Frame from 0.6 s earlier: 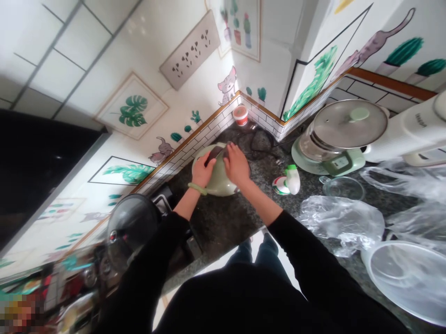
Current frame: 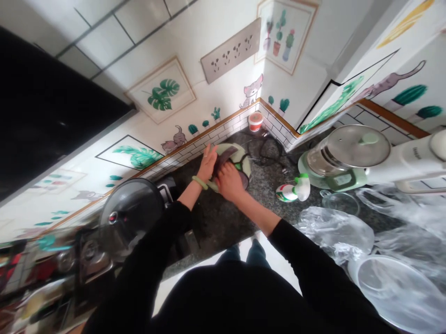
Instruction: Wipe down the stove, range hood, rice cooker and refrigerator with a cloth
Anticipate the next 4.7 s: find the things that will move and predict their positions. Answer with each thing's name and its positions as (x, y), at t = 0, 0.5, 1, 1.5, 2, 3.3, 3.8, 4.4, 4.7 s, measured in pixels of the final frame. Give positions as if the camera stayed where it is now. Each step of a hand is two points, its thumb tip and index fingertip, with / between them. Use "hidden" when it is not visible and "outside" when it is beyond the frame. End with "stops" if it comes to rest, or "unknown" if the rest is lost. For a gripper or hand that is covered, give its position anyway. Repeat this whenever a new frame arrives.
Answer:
green and gray cleaning cloth: (237, 173) (230, 171) (225, 163) (226, 173) (228, 173) (218, 171) (224, 175) (234, 173) (232, 181)
pale green rice cooker: (228, 167) (225, 170) (224, 169) (223, 170) (223, 169) (219, 174) (219, 174) (228, 172) (228, 170)
left hand: (214, 152)/(217, 147) (217, 153)/(218, 147) (214, 152)/(217, 146) (216, 161)/(222, 163) (225, 155)/(230, 156) (204, 176)/(202, 167) (215, 170)/(216, 162) (219, 169)/(220, 161) (221, 168)/(219, 160)
right hand: (216, 176)/(216, 168) (226, 175)/(227, 163) (221, 173)/(224, 162) (225, 182)/(224, 167) (227, 176)/(227, 162) (223, 185)/(217, 173) (222, 181)/(220, 170) (221, 179)/(218, 171) (231, 199)/(222, 189)

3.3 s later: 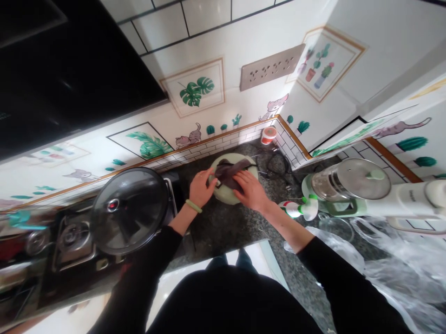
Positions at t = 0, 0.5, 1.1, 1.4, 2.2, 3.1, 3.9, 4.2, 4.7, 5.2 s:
green and gray cleaning cloth: (230, 175) (236, 180) (246, 180) (243, 187) (257, 159) hidden (252, 190) (260, 208) (262, 201) (267, 199)
pale green rice cooker: (232, 178) (231, 179) (240, 178) (241, 176) (249, 176) (249, 176) (242, 176) stops
left hand: (216, 178)/(215, 168) (228, 173)/(230, 166) (232, 174)/(233, 166) (233, 173)/(233, 164) (243, 169)/(246, 155) (245, 169)/(242, 155) (247, 165)/(245, 152) (247, 165)/(246, 151) (253, 173)/(250, 148) (256, 171)/(250, 148)
right hand: (233, 190)/(229, 177) (233, 186)/(232, 175) (232, 184)/(229, 175) (238, 205)/(232, 194) (255, 163)/(248, 162) unknown

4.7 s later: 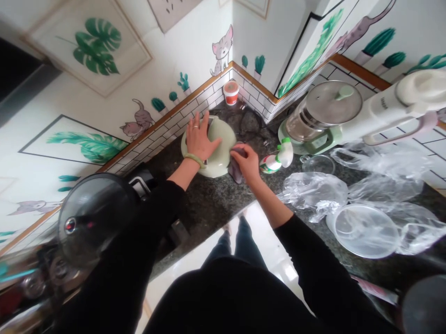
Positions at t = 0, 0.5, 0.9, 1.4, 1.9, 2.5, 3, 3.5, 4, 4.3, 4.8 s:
green and gray cleaning cloth: (237, 166) (242, 162) (242, 156) (243, 154) (250, 167) (229, 131) (216, 183) (239, 181) (233, 184) (235, 155) (220, 124)
left hand: (220, 139)/(208, 112) (222, 137)/(207, 112) (221, 138)/(207, 111) (221, 136)/(207, 110) (220, 137)/(205, 112) (218, 128)/(208, 108) (215, 129)/(203, 112) (241, 171)/(242, 158) (243, 203)/(249, 197) (209, 134)/(207, 124) (213, 126)/(208, 117)
right hand: (234, 148)/(234, 146) (236, 146)/(236, 145) (236, 146)/(234, 146) (237, 146)/(236, 146) (246, 151)/(244, 157) (228, 144)/(220, 140) (216, 189)/(208, 190) (241, 179)/(236, 182) (246, 174)/(233, 180) (239, 167)/(232, 157) (221, 128)/(215, 121)

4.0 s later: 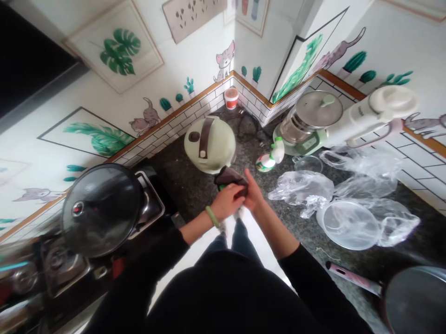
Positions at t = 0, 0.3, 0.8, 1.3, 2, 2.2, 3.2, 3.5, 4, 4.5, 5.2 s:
green and gray cleaning cloth: (230, 178) (233, 150) (221, 124) (219, 161) (225, 155) (222, 159) (233, 160) (226, 161) (235, 164) (231, 167) (234, 158)
left hand: (239, 194)/(245, 190) (211, 130)/(209, 122) (214, 125)/(209, 117) (214, 128)/(209, 115) (215, 122)/(206, 113) (214, 122)/(205, 113) (215, 125)/(206, 112) (217, 123)/(209, 112) (212, 126)/(207, 111) (209, 125)/(204, 111) (207, 127)/(203, 112)
right hand: (242, 170)/(231, 175) (236, 160)/(230, 152) (221, 128)/(216, 121) (207, 171)/(204, 163) (222, 167)/(223, 153) (217, 167)/(213, 160) (232, 158)/(231, 153) (221, 162)/(219, 160) (236, 163)/(234, 159) (230, 166)/(232, 161) (228, 161)/(232, 151)

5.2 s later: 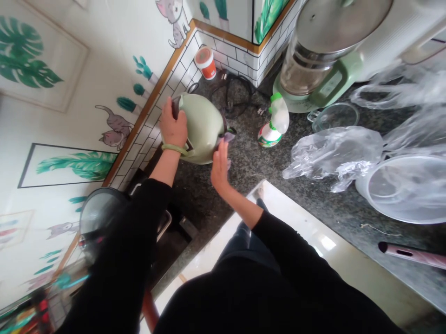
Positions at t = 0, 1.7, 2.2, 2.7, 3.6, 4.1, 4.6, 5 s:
green and gray cleaning cloth: (225, 143) (226, 122) (230, 133) (207, 157) (210, 191) (195, 226) (211, 202) (204, 157)
left hand: (180, 115)/(169, 98) (183, 109)/(171, 98) (183, 116)/(172, 99) (191, 102)/(173, 89) (202, 203)/(204, 205) (174, 221)/(181, 224) (202, 207)/(205, 198) (220, 149)/(209, 149)
right hand: (218, 151)/(221, 135) (219, 126)/(220, 115) (237, 116)/(219, 116) (223, 142)/(212, 132) (213, 174)/(211, 174) unknown

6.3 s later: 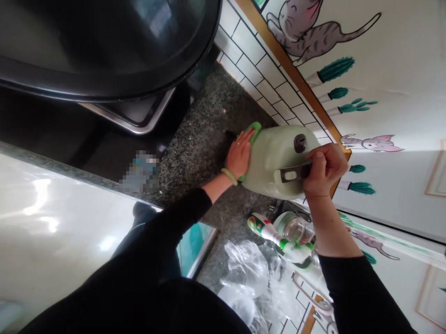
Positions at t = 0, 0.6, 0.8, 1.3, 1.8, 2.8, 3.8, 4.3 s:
green and gray cleaning cloth: (252, 135) (219, 178) (208, 178) (195, 168) (192, 171) (229, 190) (270, 125) (286, 133)
left hand: (249, 143)/(257, 132) (215, 163)/(216, 165) (202, 158)/(212, 162) (175, 173)/(185, 164) (187, 192)/(181, 159) (224, 202)/(238, 183) (272, 135)/(277, 130) (287, 145)/(289, 144)
right hand: (317, 154)/(308, 162) (318, 148)/(305, 157) (290, 179)/(294, 165) (203, 177)/(200, 181) unknown

